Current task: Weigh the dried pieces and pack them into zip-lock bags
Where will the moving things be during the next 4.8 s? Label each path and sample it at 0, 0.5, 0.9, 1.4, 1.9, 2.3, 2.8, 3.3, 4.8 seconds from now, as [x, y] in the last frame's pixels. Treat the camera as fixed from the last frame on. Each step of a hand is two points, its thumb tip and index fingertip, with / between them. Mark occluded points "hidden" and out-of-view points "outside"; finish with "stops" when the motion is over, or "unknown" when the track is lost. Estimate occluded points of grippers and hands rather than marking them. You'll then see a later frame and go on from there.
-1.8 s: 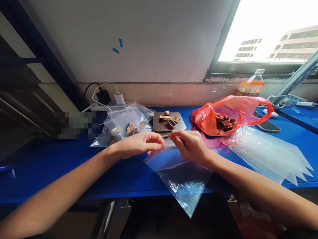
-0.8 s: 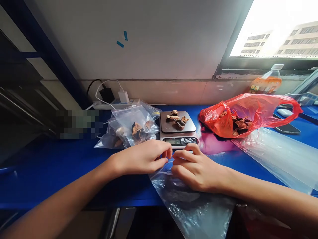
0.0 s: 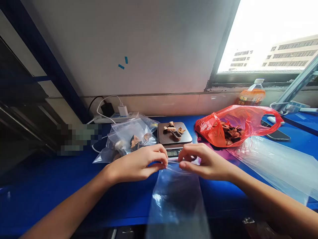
clear zip-lock bag: [177, 199] [162, 194] [170, 199] [175, 218] [172, 212] [173, 206] [173, 213] [176, 212] [170, 200]
rounded brown dried peel: [175, 134] [175, 134] [175, 134] [175, 136] [176, 171] [179, 192] [179, 191] [181, 189] [172, 226]
small dark dried peel: [181, 131] [181, 131] [181, 131] [181, 131] [181, 131] [181, 131] [185, 137] [179, 148] [170, 195]
left hand: [165, 167]/[167, 173] [160, 151]/[154, 158] [152, 161]/[149, 164] [162, 181]/[161, 183] [160, 165]/[160, 169] [163, 167]/[157, 169] [163, 165]/[158, 166] [170, 160]/[168, 163] [158, 149]/[155, 154]
right hand: [179, 163]/[182, 164] [192, 160]/[186, 162] [182, 152]/[180, 146] [179, 141]/[176, 141] [180, 155]/[175, 159] [180, 135]/[179, 131] [186, 133]/[182, 135] [180, 144]/[174, 144] [177, 133]/[174, 131]

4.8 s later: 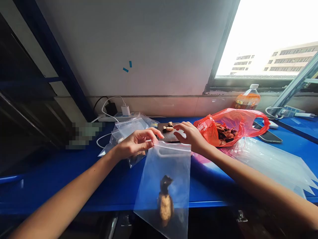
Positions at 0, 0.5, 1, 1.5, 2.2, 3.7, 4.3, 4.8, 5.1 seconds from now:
clear zip-lock bag: [165, 187] [158, 187] [162, 180] [161, 176] [164, 177] [159, 169] [133, 141] [156, 158] [161, 168]
rounded brown dried peel: [165, 207] [154, 209] [159, 198] [159, 195] [166, 199] [164, 190] [139, 158] [162, 179] [168, 189]
small dark dried peel: [165, 183] [148, 194] [154, 188] [152, 184] [158, 185] [156, 178] [130, 156] [152, 175] [158, 184]
pale lobed dried peel: [168, 127] [166, 128] [171, 133] [166, 158] [170, 173] [171, 166] [138, 142] [162, 158] [168, 167]
left hand: [157, 145]/[154, 149] [159, 147]/[156, 150] [161, 142]/[159, 144] [161, 139]/[159, 141] [158, 140]/[162, 130] [156, 133]/[153, 137] [123, 116]/[123, 117] [145, 132]/[142, 132] [154, 139]/[151, 140]
right hand: [175, 132]/[172, 130] [168, 128]/[168, 128] [178, 130]/[176, 134] [171, 138]/[176, 149] [178, 146]/[169, 137] [176, 142]/[174, 132] [182, 130]/[184, 122] [174, 137]/[171, 131] [175, 140]/[171, 132]

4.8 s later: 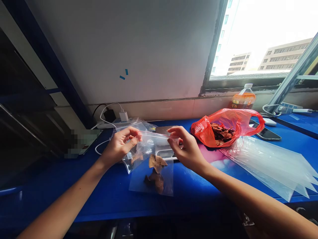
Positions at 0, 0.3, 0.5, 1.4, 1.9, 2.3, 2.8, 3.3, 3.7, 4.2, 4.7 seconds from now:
clear zip-lock bag: [153, 163] [158, 172] [154, 174] [130, 139] stops
rounded brown dried peel: [158, 184] [165, 194] [161, 196] [139, 154] [139, 151] [138, 149] stops
small dark dried peel: [149, 181] [155, 189] [152, 190] [129, 154] hidden hidden hidden hidden [131, 149] stops
pale lobed dried peel: [157, 163] [162, 171] [159, 172] [136, 139] stops
folded tan dried peel: hidden hidden hidden hidden hidden hidden [220, 117] [196, 126] [165, 156] [160, 152] [160, 160]
left hand: [142, 137]/[140, 138] [151, 144]/[149, 145] [152, 146]/[151, 147] [126, 117]/[126, 109] [154, 144]/[157, 127] [132, 130]/[133, 125] [138, 135]/[140, 130] [146, 146]/[152, 139] [162, 166]/[162, 139] [160, 158]/[157, 147] [162, 163]/[160, 156]
right hand: [170, 141]/[168, 135] [172, 144]/[168, 136] [169, 146]/[165, 137] [217, 111]/[212, 109] unknown

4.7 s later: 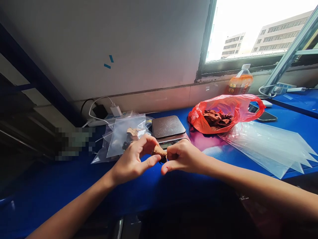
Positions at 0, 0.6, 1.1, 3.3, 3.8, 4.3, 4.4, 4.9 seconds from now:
folded tan dried peel: [160, 152] [162, 156] [165, 158] [163, 123] stops
curled brown dried peel: hidden hidden hidden hidden hidden [173, 119] [172, 124] [169, 125]
left hand: [161, 157]/[159, 149] [166, 162]/[167, 156] [163, 164]/[167, 156] unknown
right hand: [159, 174]/[174, 165] [161, 178]/[166, 171] [162, 184]/[174, 172] [212, 106]/[218, 109] unknown

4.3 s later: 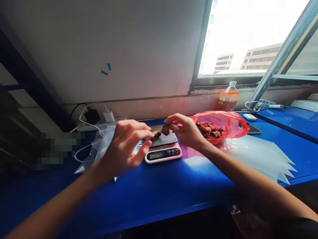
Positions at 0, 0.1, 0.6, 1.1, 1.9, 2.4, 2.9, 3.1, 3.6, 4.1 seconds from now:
curled brown dried peel: [166, 129] [165, 134] [162, 135] stops
narrow dark dried peel: hidden hidden hidden hidden hidden hidden hidden [206, 119] [209, 103] [171, 138]
right hand: [174, 127]/[168, 126] [171, 128]/[166, 128] [167, 135]/[164, 136] [195, 117]/[190, 117] [203, 115]/[202, 116] [207, 124]/[217, 125] unknown

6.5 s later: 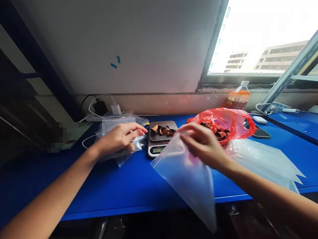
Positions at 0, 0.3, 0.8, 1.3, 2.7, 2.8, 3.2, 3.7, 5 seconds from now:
clear zip-lock bag: [188, 176] [175, 190] [176, 194] [176, 193] [167, 212] [166, 213] [174, 206] [173, 207] [169, 198]
narrow dark dried peel: [172, 132] [172, 132] [172, 132] [172, 132] [172, 132] [172, 132] [172, 132] [172, 132] [176, 143]
left hand: [143, 133]/[146, 134] [156, 157]/[150, 161] [158, 162]/[156, 164] [157, 163]/[154, 166] [156, 181]/[150, 184] [156, 177]/[149, 182] [158, 171]/[163, 161] [157, 180]/[162, 168] [157, 163]/[160, 166]
right hand: [185, 137]/[181, 137] [161, 156]/[159, 156] [166, 154]/[166, 155] [166, 152]/[168, 154] [164, 194]/[168, 199] [164, 192]/[169, 198] [171, 169]/[167, 177] [174, 168]/[170, 178] [174, 144]/[171, 143]

